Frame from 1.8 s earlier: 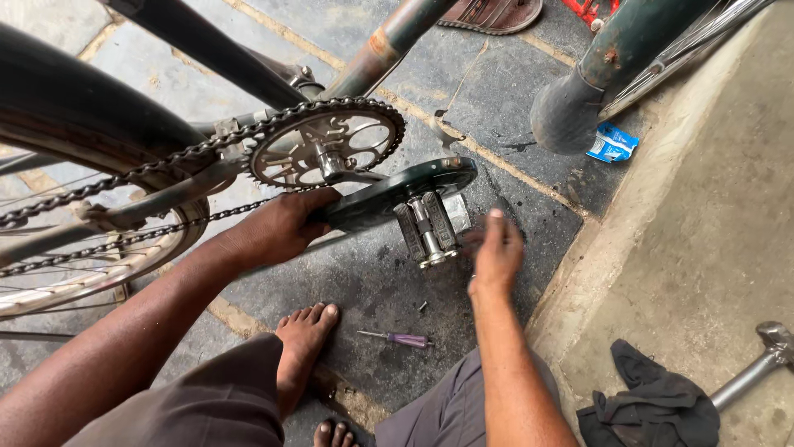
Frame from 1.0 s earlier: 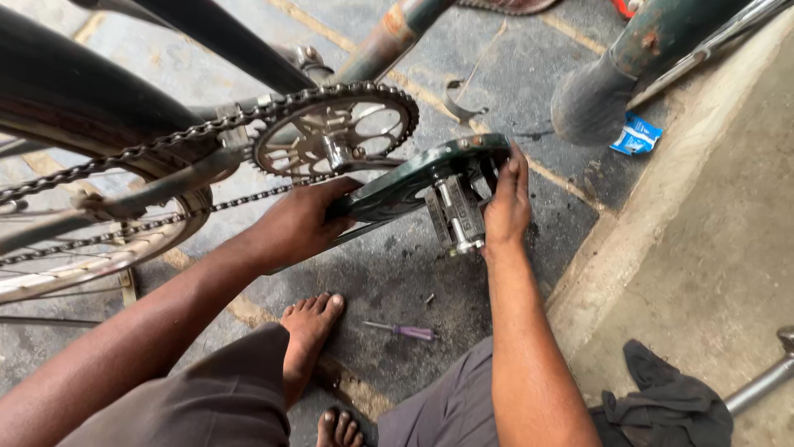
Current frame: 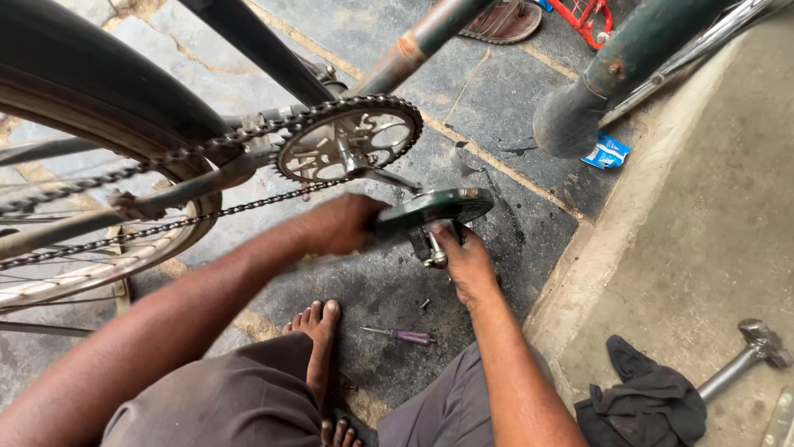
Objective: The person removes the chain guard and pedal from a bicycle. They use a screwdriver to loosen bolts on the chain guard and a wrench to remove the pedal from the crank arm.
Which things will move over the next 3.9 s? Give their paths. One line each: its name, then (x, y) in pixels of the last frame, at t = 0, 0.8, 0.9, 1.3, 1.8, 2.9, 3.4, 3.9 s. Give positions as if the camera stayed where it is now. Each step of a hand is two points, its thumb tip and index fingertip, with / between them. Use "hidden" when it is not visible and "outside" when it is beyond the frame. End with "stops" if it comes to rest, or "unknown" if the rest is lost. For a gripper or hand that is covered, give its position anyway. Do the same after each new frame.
dark green chain guard: (422, 214) (481, 352) (586, 399) outside outside (707, 283) stops
bicycle pedal with crank and chainring: (434, 243) (426, 233) (426, 233) (426, 233) (426, 233) (425, 229) (469, 208) (512, 156)
bicycle chain: (192, 150) (192, 150) (192, 150) (192, 150) (192, 150) (192, 150) (40, 200) outside
left hand: (379, 232)/(383, 222) (385, 330)/(410, 309) (409, 351)/(432, 327) outside/(762, 399) (308, 261)/(314, 211) (191, 215)/(194, 210) (199, 218)/(218, 205) (224, 226)/(248, 217)
right hand: (437, 229)/(440, 223) (502, 330)/(522, 296) (552, 347)/(576, 311) outside outside (445, 230)/(467, 218) (486, 207)/(494, 205) (548, 155)/(576, 163)

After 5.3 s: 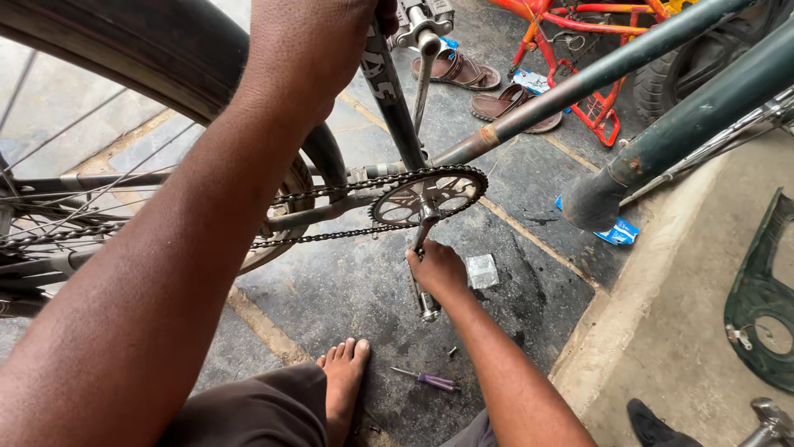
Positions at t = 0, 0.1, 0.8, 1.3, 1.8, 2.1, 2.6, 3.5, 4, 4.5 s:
bicycle pedal with crank and chainring: (426, 288) (426, 288) (424, 292) (425, 290) (427, 291) (416, 282) (453, 280) (502, 261) (546, 245) (561, 238)
bicycle chain: (292, 197) (292, 197) (292, 197) (292, 197) (292, 197) (292, 197) (348, 229) (357, 231) (363, 230) (372, 231)
small silver wrench: hidden hidden hidden hidden hidden hidden (402, 267) (408, 273) (428, 262) (435, 260)
left hand: outside/(384, 15) (370, 3)/(374, 16) (366, 6)/(373, 12) (394, 1)/(394, 26) (399, 13)/(402, 31) (385, 18)/(387, 29) (393, 15)/(395, 25) unknown
right hand: (409, 251)/(421, 252) (408, 253)/(421, 256) (405, 253)/(419, 257) (407, 252)/(419, 259) (409, 253)/(415, 253) (408, 277)/(400, 272) (422, 231)/(409, 229) (415, 237)/(414, 233) (434, 229)/(431, 228) (440, 229)/(440, 231)

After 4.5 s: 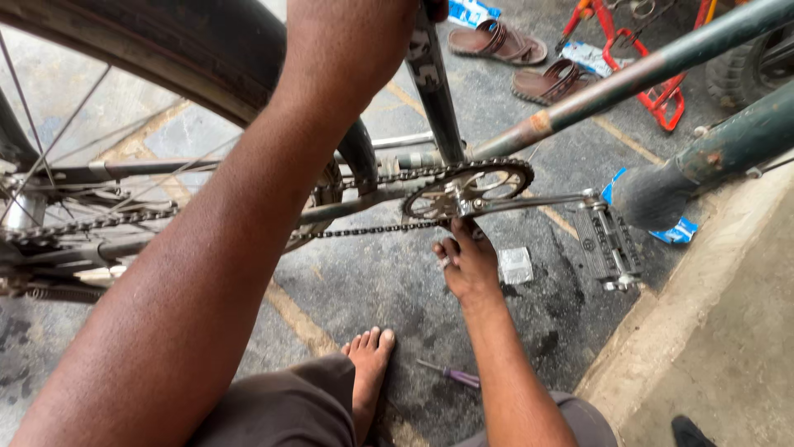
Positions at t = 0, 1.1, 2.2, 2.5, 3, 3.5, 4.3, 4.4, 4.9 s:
bicycle pedal with crank and chainring: (612, 246) (393, 260) (409, 308) (409, 308) (397, 301) (461, 295) (462, 286) stops
bicycle chain: (360, 231) (240, 224) (240, 273) (235, 299) (197, 263) stops
small silver wrench: (448, 260) (500, 165) hidden hidden (514, 327) outside outside outside hidden
right hand: (457, 223)/(456, 225) (484, 142)/(490, 131) (453, 307)/(456, 281) (417, 357)/(422, 335) (515, 319)/(507, 306) outside outside outside outside

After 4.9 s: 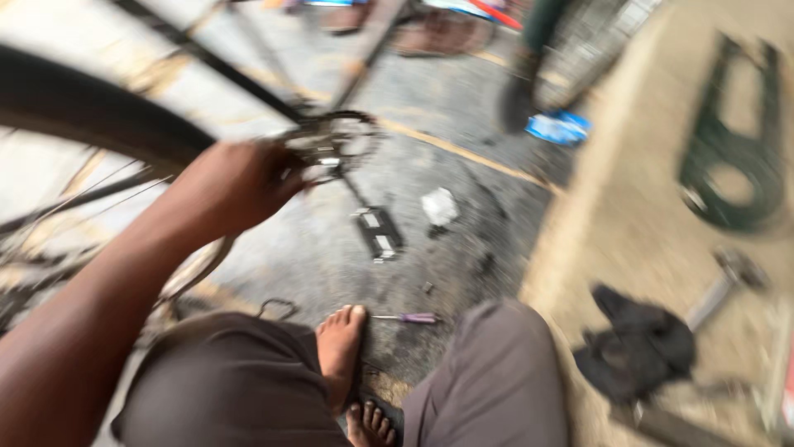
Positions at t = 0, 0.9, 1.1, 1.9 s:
steel spanner: (614, 405) (367, 163) (365, 164) (380, 184)
left hand: (301, 187)/(291, 175) (327, 143)/(328, 131) stops
right hand: (713, 429)/(718, 417) (385, 172)/(391, 169) (386, 178)/(389, 174) (393, 182)/(388, 172)

